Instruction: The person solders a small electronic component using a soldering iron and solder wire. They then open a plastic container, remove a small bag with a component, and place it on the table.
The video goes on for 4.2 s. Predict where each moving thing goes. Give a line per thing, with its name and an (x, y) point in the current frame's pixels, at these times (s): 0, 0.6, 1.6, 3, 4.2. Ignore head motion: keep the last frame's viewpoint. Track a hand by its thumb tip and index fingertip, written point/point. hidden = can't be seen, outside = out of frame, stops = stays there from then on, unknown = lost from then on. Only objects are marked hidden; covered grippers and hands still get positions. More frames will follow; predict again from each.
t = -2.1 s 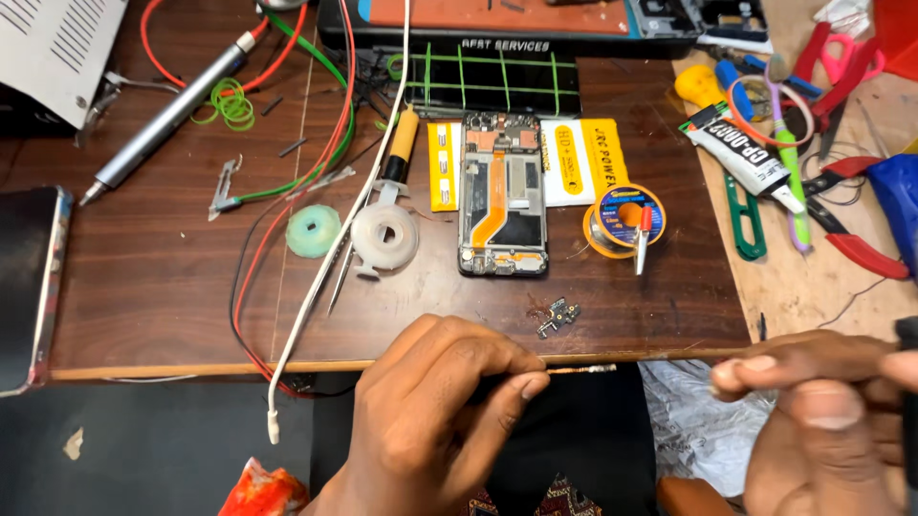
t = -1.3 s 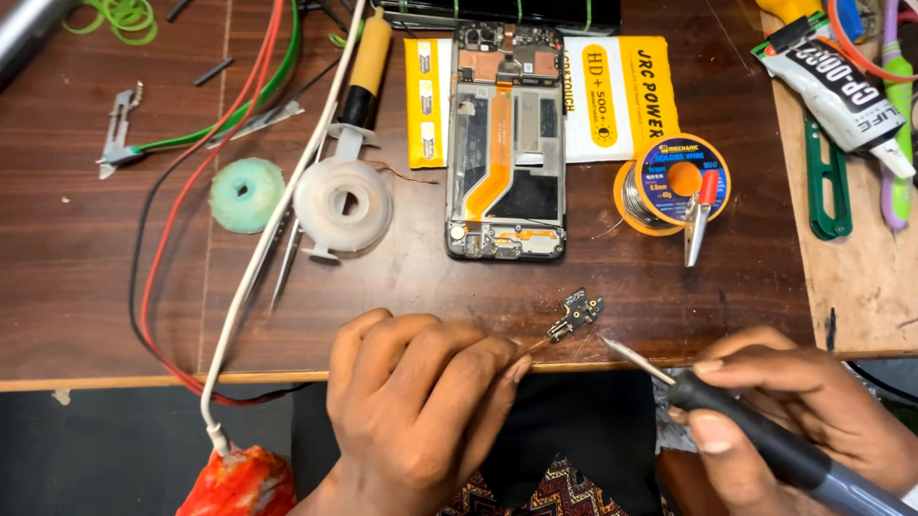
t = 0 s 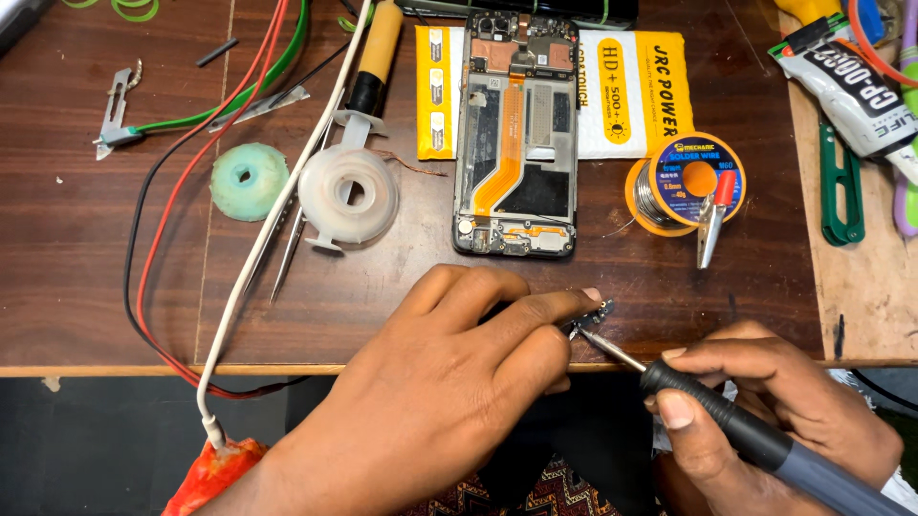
black and gray soldering iron: (753, 434) (760, 430) (763, 427) (764, 434) (779, 432)
copper desoldering wick strip: (572, 334) (571, 347) (575, 351) (573, 355) (587, 351)
small black circuit board: (594, 315) (596, 322) (602, 330) (600, 335) (609, 322)
left hand: (543, 387)/(548, 351) (561, 385)/(558, 344) (566, 391)/(568, 343) (569, 399)/(578, 337) (576, 402)/(570, 340)
right hand: (669, 391)/(683, 362) (677, 386)/(690, 350) (676, 379)/(692, 350) (678, 388)/(691, 362) (694, 381)/(702, 361)

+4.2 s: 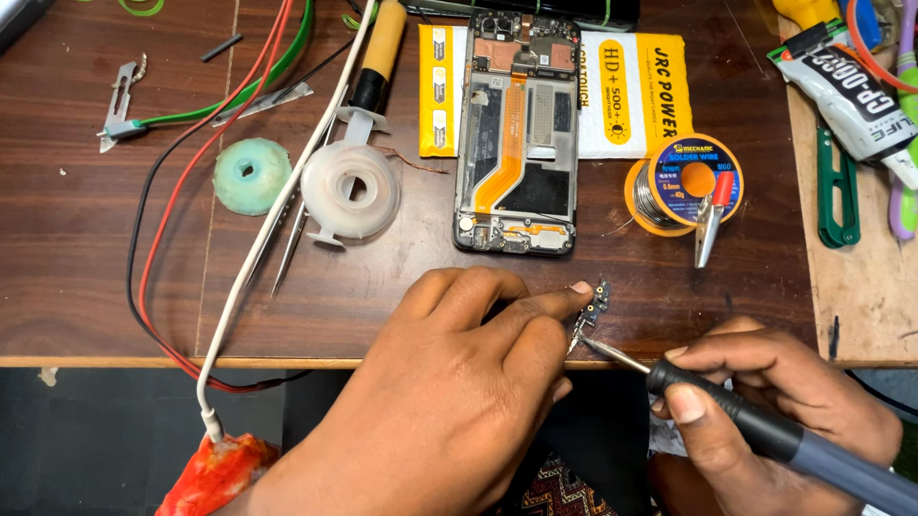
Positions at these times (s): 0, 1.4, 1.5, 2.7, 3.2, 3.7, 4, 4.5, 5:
black and gray soldering iron: (763, 430) (798, 440) (794, 441) (776, 444) (769, 441) (779, 438) (765, 429) (764, 426) (771, 428)
copper desoldering wick strip: (572, 344) (566, 363) (565, 363) (567, 360) (566, 357) (562, 359) (560, 357) (565, 359) (577, 355)
left hand: (560, 395)/(556, 333) (555, 408)/(522, 374) (555, 408)/(522, 375) (554, 405)/(529, 375) (558, 387)/(557, 323) (547, 386)/(535, 346) (535, 379)/(529, 348) (557, 396)/(541, 344) (543, 397)/(532, 372)
right hand: (680, 379)/(689, 359) (703, 397)/(707, 370) (700, 399)/(704, 372) (687, 400)/(689, 378) (682, 397)/(688, 369) (683, 393)/(687, 373) (676, 391)/(679, 366) stops

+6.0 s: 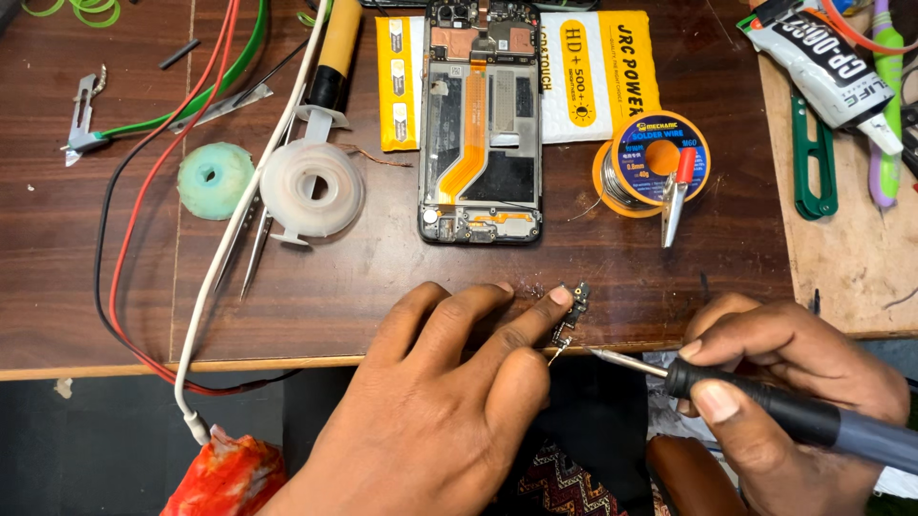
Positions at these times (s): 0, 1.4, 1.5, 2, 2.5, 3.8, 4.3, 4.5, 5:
black and gray soldering iron: (800, 419) (803, 441) (796, 439) (731, 410) (721, 403) (705, 406) (701, 410) (704, 410) (769, 406)
copper desoldering wick strip: (556, 354) (522, 334) (508, 332) (512, 323) (511, 321) (505, 318) (501, 321) (503, 319) (518, 318)
small black circuit board: (574, 311) (543, 309) stops
left hand: (523, 401)/(505, 381) (487, 382)/(481, 348) (478, 377)/(472, 344) (480, 362)/(485, 326) (471, 371)/(480, 332) (487, 341)/(470, 314) (489, 350)/(473, 323) (491, 347)/(470, 321) (502, 355)/(486, 328)
right hand: (700, 382)/(699, 356) (739, 396)/(746, 343) (729, 397)/(729, 351) (636, 364)/(646, 335) (626, 363)/(637, 333) (617, 368)/(633, 338) (610, 372)/(633, 337) (617, 367)/(639, 341) (682, 356)/(699, 328)

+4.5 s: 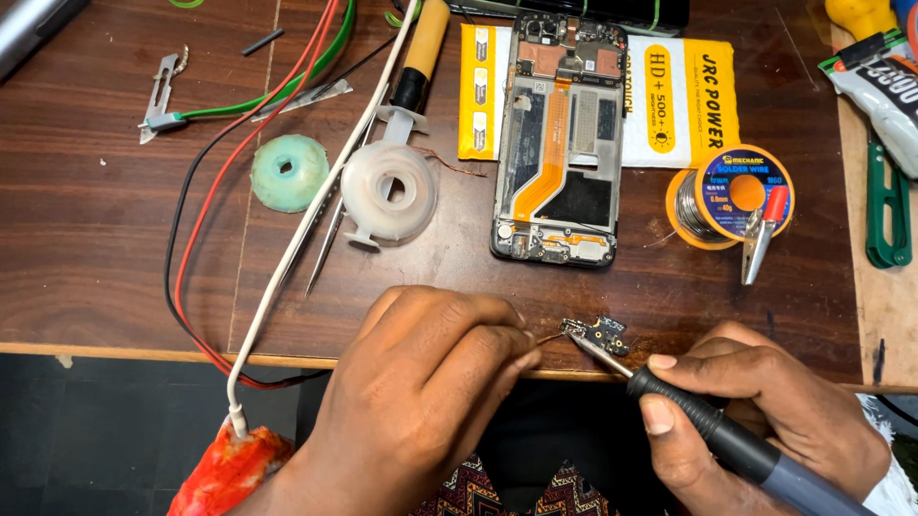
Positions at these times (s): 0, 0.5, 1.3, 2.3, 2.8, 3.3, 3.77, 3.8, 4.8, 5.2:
black and gray soldering iron: (743, 449) (813, 451) (758, 447) (759, 448) (793, 453) (769, 443) (764, 445) (764, 445) (792, 439) (808, 441)
copper desoldering wick strip: (552, 337) (569, 338) (567, 335) (570, 336) (574, 330) (576, 332) (574, 329) (575, 330) (582, 336) (584, 330)
left hand: (535, 365)/(520, 336) (547, 374)/(537, 345) (539, 373)/(536, 346) (552, 372)/(548, 349) (553, 361)/(547, 345) (555, 361)/(549, 346) (550, 351)/(545, 331) (549, 350)/(545, 330) (556, 371)/(557, 348) (551, 358)/(555, 338)
right hand: (653, 396)/(676, 371) (722, 391)/(740, 363) (667, 398)/(690, 367) (676, 396)/(693, 371) (699, 390)/(719, 372) (675, 394)/(698, 366) (672, 394)/(696, 364) (672, 394)/(696, 363) (697, 384)/(712, 358) (715, 382)/(731, 363)

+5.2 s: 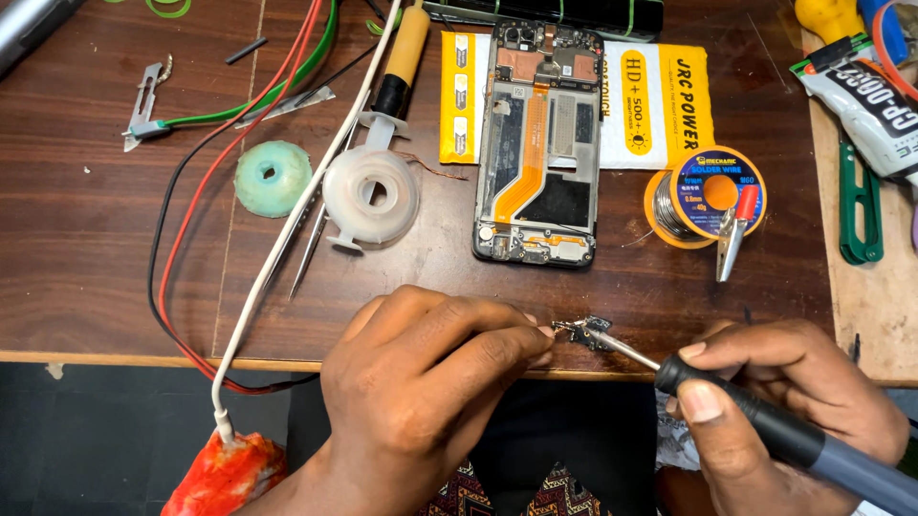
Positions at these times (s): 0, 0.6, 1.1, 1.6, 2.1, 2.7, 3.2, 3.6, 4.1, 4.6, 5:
black and gray soldering iron: (785, 434) (766, 439) (743, 435) (737, 437) (732, 436) (736, 437) (734, 437) stops
small black circuit board: (588, 333) (588, 333) (588, 333) (588, 333) (588, 333) (601, 328) (579, 316) (574, 318) (569, 325) stops
left hand: (533, 356)/(536, 336) (530, 351)/(534, 328) (530, 351)/(534, 328) (535, 356)/(559, 308) (530, 365)/(591, 283) (549, 374)/(606, 296) (532, 365)/(569, 303) (517, 353)/(570, 304) (506, 366)/(576, 302) (546, 329)/(562, 312) (544, 325)/(568, 304)
right hand: (695, 378)/(711, 360) (677, 379)/(700, 362) (658, 389)/(682, 365) (655, 393)/(678, 363) (651, 395)/(674, 364) (650, 390)/(672, 363) (649, 389)/(669, 364) (641, 383)/(663, 357) (641, 389)/(659, 362) stops

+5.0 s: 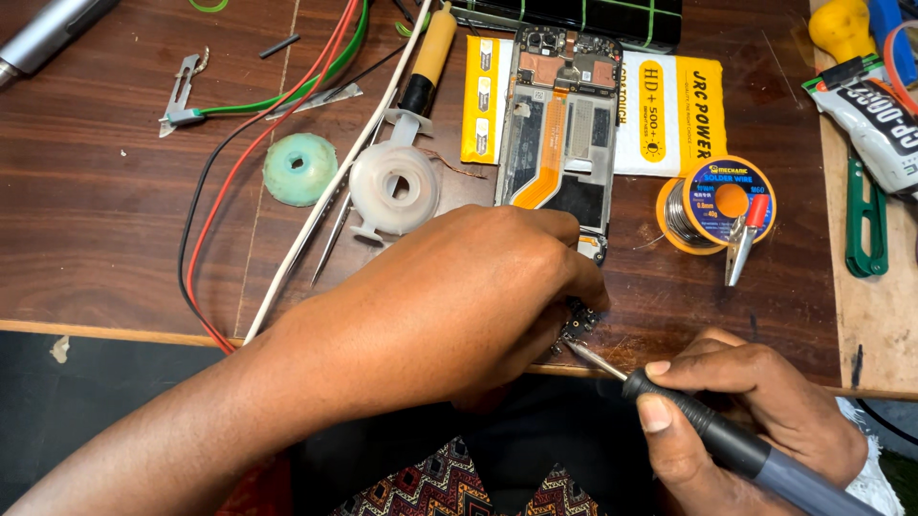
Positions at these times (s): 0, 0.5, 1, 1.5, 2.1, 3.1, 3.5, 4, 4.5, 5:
black and gray soldering iron: (734, 446) (729, 451) (728, 452) (732, 448) (732, 450) (728, 452) (737, 449) (774, 458) (777, 458) (799, 450)
left hand: (556, 323)/(580, 305) (555, 323)/(578, 304) (551, 324)/(578, 306) (555, 325)/(579, 306) (556, 323)/(579, 308) (551, 322)/(577, 308) (553, 322)/(580, 308) (553, 324)/(572, 270) (503, 389)/(517, 349) (526, 385)/(525, 359)
right hand: (647, 394)/(666, 368) (647, 399)/(665, 373) (641, 402)/(660, 371) (649, 396)/(669, 374) (649, 396)/(670, 372) (641, 401)/(661, 372) (652, 394)/(671, 373) (684, 396)/(699, 380) (686, 400)/(702, 382) (700, 382)/(714, 379)

